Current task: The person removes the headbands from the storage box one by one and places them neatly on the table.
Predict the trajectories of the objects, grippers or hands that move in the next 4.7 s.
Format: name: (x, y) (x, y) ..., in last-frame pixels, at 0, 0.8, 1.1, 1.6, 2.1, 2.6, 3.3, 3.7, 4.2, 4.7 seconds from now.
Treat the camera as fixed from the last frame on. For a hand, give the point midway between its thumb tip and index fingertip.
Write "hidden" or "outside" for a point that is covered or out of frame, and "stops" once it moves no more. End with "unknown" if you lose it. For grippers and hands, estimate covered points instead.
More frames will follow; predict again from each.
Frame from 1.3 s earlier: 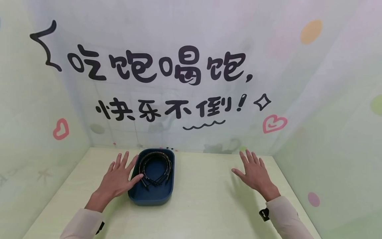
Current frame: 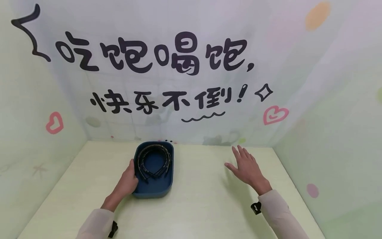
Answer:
blue plastic storage box: (153, 170) (164, 170) (167, 170) stops
dark brown toothed headband: hidden hidden hidden hidden hidden (166, 159) (166, 160) (167, 159) (173, 154) (181, 152)
left hand: (129, 166) (139, 167) (142, 168) stops
right hand: (225, 156) (214, 158) (207, 157) (187, 154) (174, 153) (171, 151) (171, 153) (174, 152) (182, 148) (190, 146)

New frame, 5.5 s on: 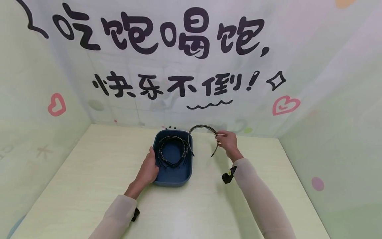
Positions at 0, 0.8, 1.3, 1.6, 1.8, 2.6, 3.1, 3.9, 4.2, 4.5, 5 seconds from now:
dark brown toothed headband: (203, 140) (209, 149) (206, 151) stops
black toothed headband: hidden hidden hidden hidden hidden hidden hidden (168, 150) (168, 149) (169, 145) (171, 138)
right hand: (211, 135) (216, 143) (212, 145) (212, 145) (213, 146) (203, 139) (180, 143) (174, 145) (174, 147) (177, 144) (180, 137)

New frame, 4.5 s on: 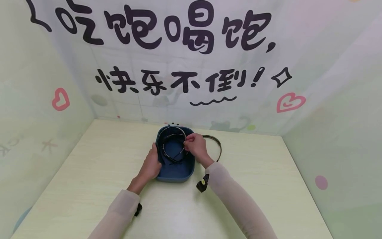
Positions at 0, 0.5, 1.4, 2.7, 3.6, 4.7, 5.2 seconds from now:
black toothed headband: (172, 141) (174, 134) (196, 149) (209, 179) (207, 182) stops
right hand: (180, 141) (183, 134) (204, 143) (216, 171) (215, 176) (179, 145) (173, 147)

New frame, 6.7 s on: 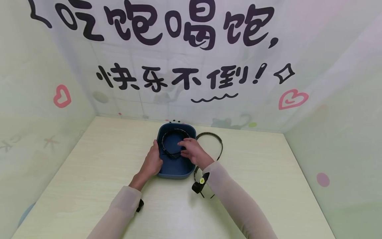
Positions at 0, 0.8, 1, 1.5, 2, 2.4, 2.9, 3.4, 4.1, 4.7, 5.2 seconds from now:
plain black toothed headband: (176, 141) (174, 138) (172, 135) (170, 134) (171, 134) (189, 130) (209, 132) (223, 137) (235, 143) stops
right hand: (175, 141) (178, 139) (178, 138) (175, 137) (180, 132) (196, 127) (214, 127) (228, 131) (241, 139) (242, 142) (241, 143)

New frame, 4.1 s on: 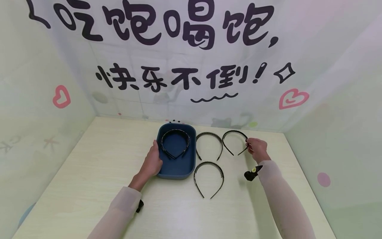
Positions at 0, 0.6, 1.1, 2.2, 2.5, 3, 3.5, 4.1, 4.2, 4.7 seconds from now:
right hand: (241, 139) (242, 142) (241, 143) (237, 138) (220, 132) (191, 133) (175, 137) stops

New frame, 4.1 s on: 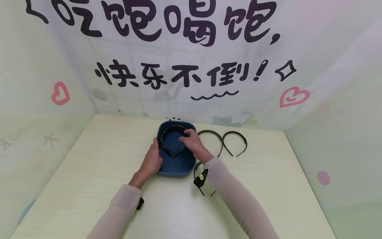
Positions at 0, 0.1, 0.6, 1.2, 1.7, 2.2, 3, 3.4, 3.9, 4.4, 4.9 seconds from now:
black toothed headband: (174, 141) (173, 141) (172, 141) (173, 142) (178, 140) (190, 143) (213, 156) (225, 161) (234, 169) (240, 175) (240, 175)
right hand: (177, 134) (177, 134) (177, 133) (179, 135) (187, 134) (199, 137) (221, 151) (232, 158) (241, 167) (248, 172) (247, 172)

